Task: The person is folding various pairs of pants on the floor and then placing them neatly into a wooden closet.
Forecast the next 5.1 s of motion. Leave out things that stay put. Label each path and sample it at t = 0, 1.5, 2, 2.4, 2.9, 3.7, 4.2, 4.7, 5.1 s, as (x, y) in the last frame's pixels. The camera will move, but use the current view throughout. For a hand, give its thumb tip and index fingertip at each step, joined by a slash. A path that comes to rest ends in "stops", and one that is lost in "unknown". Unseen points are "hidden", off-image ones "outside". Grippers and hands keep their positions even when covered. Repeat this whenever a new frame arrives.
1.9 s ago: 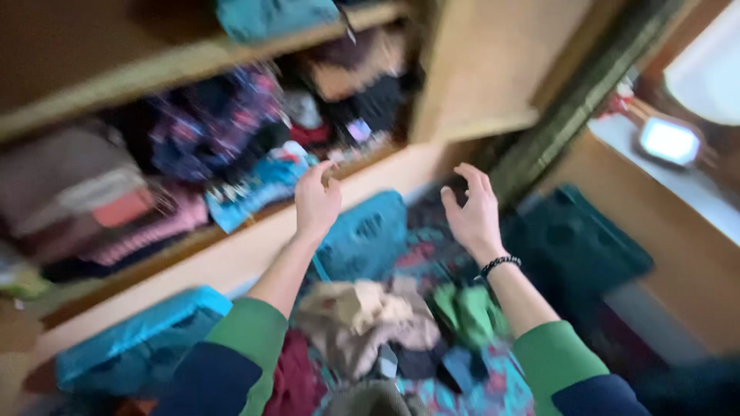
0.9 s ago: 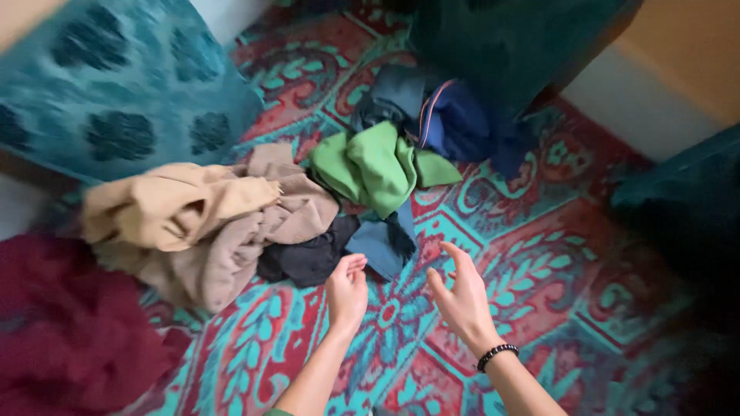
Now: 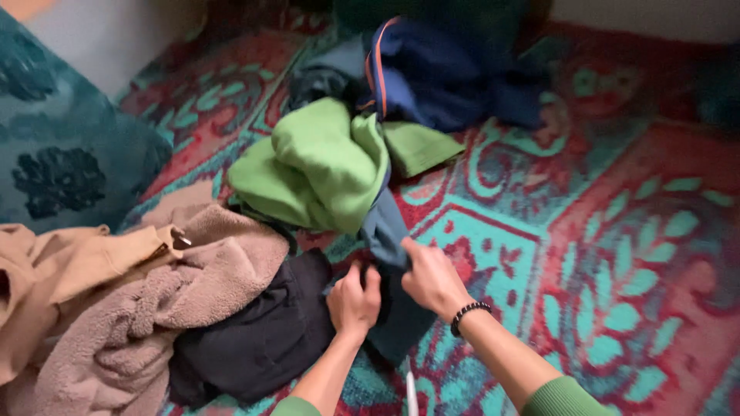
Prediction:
blue-grey track pants: (391, 272) (529, 375) (465, 270) (450, 232) (516, 294) outside hidden hidden (666, 391)
green sweatshirt with navy trim: (324, 164) (380, 194) (274, 242) stops
left hand: (376, 269)/(364, 266) (278, 197)/(269, 196) (412, 289)/(416, 272) (470, 253)/(430, 232) (497, 261)/(496, 249) (642, 291)/(600, 266) unknown
right hand: (412, 273)/(403, 260) (557, 383)/(558, 367) (485, 353)/(518, 291) (483, 287)/(489, 257) (626, 356)/(621, 312) outside unknown

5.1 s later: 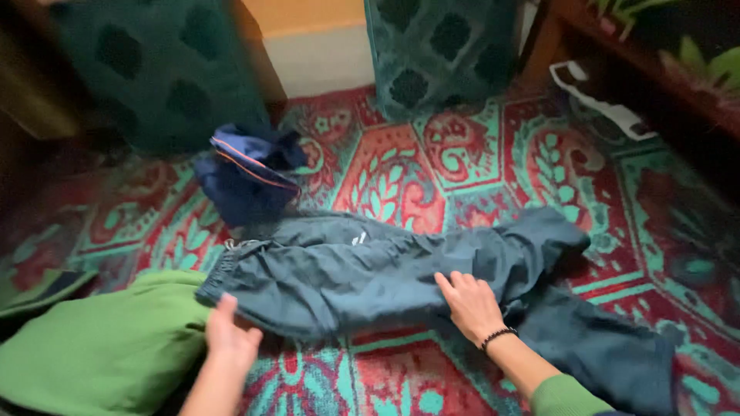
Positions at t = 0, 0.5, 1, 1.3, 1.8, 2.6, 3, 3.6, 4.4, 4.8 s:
blue-grey track pants: (405, 277) (407, 310) (414, 337) (412, 322) (382, 276) (382, 276) (390, 279) (371, 286) (389, 283) (394, 272)
left hand: (226, 288)/(234, 289) (289, 332)/(263, 334) (362, 258)/(364, 243) (356, 240)/(347, 232) (377, 257)/(379, 250) (329, 315)/(318, 306) (242, 315)/(224, 327) (381, 321)/(373, 298) (384, 280)/(382, 263) (397, 283)/(402, 258)
right hand: (467, 300)/(441, 275) (499, 375)/(499, 369) (549, 321)/(562, 288) (547, 297)/(550, 292) (453, 276)/(457, 269) (486, 336)/(485, 306) (440, 362)/(423, 354) (575, 323)/(617, 350) (612, 330)/(621, 304) (552, 296)/(552, 272)

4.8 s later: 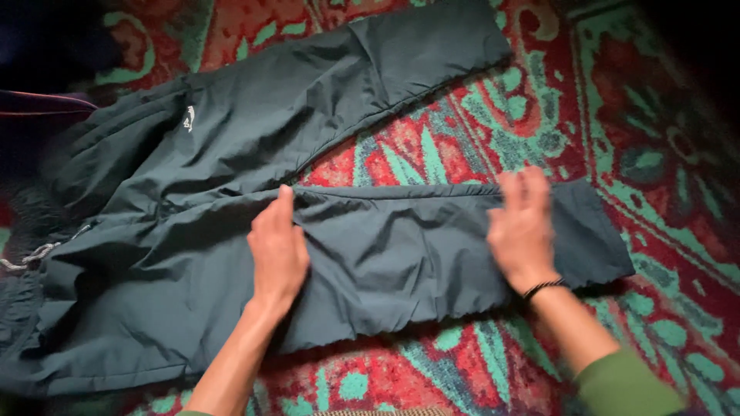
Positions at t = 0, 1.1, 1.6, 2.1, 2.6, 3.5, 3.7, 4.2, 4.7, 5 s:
blue-grey track pants: (289, 214) (309, 221) (305, 216) (292, 208) (262, 172) (299, 178) (304, 178) (307, 174) (318, 178) (321, 191)
left hand: (294, 229)/(293, 195) (129, 309)/(116, 307) (383, 236)/(372, 197) (377, 239)/(369, 201) (319, 172)/(309, 145) (320, 161)/(322, 163) (330, 112)/(325, 95) (308, 118)/(292, 91) (170, 159)/(166, 131) (97, 161)/(75, 146)
right hand: (494, 214)/(495, 185) (403, 280)/(408, 241) (498, 230)/(498, 200) (479, 238)/(476, 205) (460, 80)/(461, 93) (495, 97)/(519, 71) (402, 107)/(401, 84) (464, 79)/(484, 64) (302, 139)/(299, 105) (304, 142)/(302, 109)

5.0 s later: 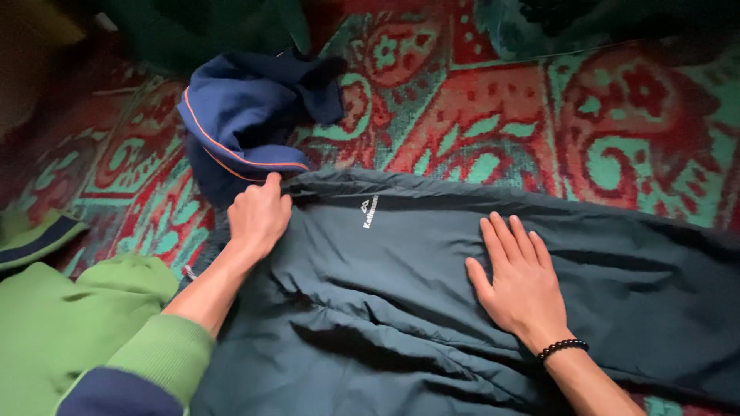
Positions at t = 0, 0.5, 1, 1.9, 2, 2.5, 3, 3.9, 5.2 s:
blue-grey track pants: (462, 318) (460, 320) (441, 313) (442, 307) (451, 311) (468, 345) (456, 367) (459, 368) (448, 376)
left hand: (281, 201)/(274, 183) (386, 226)/(390, 197) (437, 235)/(450, 206) (495, 251)/(488, 210) (493, 250)/(489, 210) (526, 337)/(543, 311) outside outside outside
right hand: (470, 263)/(484, 222) (468, 262)/(484, 222) (466, 254)/(474, 218) (627, 303)/(650, 265) (690, 312)/(722, 277) outside outside outside outside

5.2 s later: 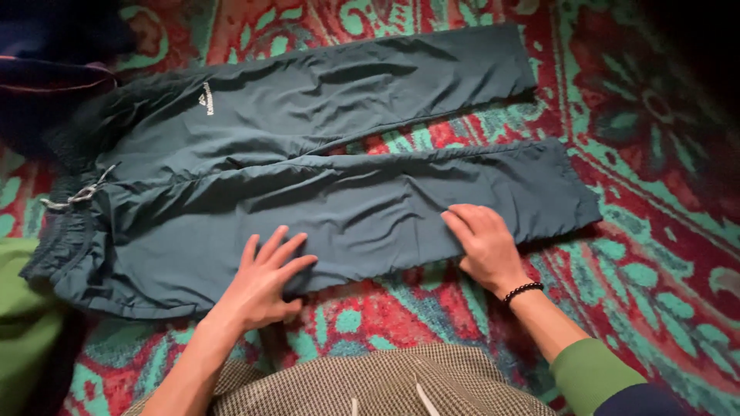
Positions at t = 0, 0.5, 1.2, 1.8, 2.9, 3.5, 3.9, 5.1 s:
blue-grey track pants: (312, 179) (311, 172) (316, 138) (283, 81) (287, 132) (297, 187) (304, 190) (302, 202)
left hand: (295, 306)/(308, 260) (176, 294)/(176, 282) (112, 237)/(108, 213) (116, 94)/(71, 66) (197, 197)/(169, 216) (355, 222)/(349, 188) (331, 221)/(340, 198) (337, 196)/(324, 167)
right hand: (477, 246)/(445, 213) (558, 207)/(537, 183) (544, 126)/(539, 105) (428, 2)/outside (451, 115)/(479, 131) (476, 154)/(489, 164) (463, 151)/(472, 160) (417, 168)/(418, 140)

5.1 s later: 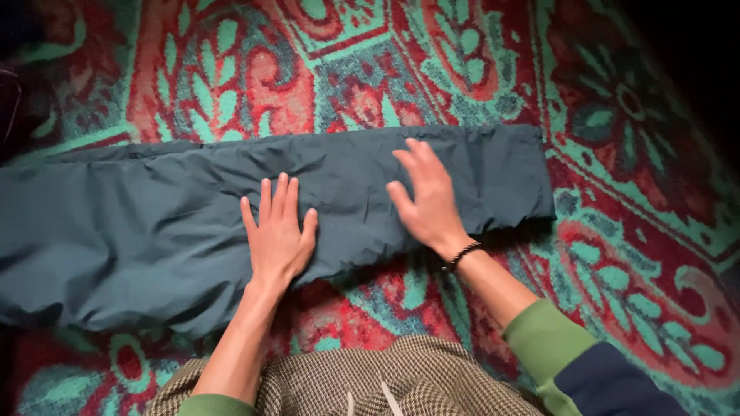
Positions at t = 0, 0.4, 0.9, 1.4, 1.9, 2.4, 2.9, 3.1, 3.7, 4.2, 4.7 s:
blue-grey track pants: (272, 225) (265, 226) (282, 224) (282, 221) (260, 211) (241, 218) (259, 223) (263, 220) (272, 214) (278, 212) (278, 212)
left hand: (311, 214)/(295, 181) (317, 218)/(297, 185) (280, 212)/(273, 180) (140, 201)/(133, 165) (57, 170)/(48, 166) (40, 239)/(1, 211) (35, 281)/(10, 318) (28, 292)/(16, 320) (83, 244)/(33, 226) (293, 201)/(278, 167) (289, 198)/(275, 163)
right hand: (399, 183)/(399, 153) (466, 170)/(479, 143) (285, 211)/(277, 181) (279, 201)/(272, 170) (263, 148)/(260, 134) (212, 231)/(198, 184) (235, 316)/(194, 247) (247, 323)/(202, 245) (266, 238)/(271, 185) (411, 167)/(417, 137) (481, 185)/(498, 159)

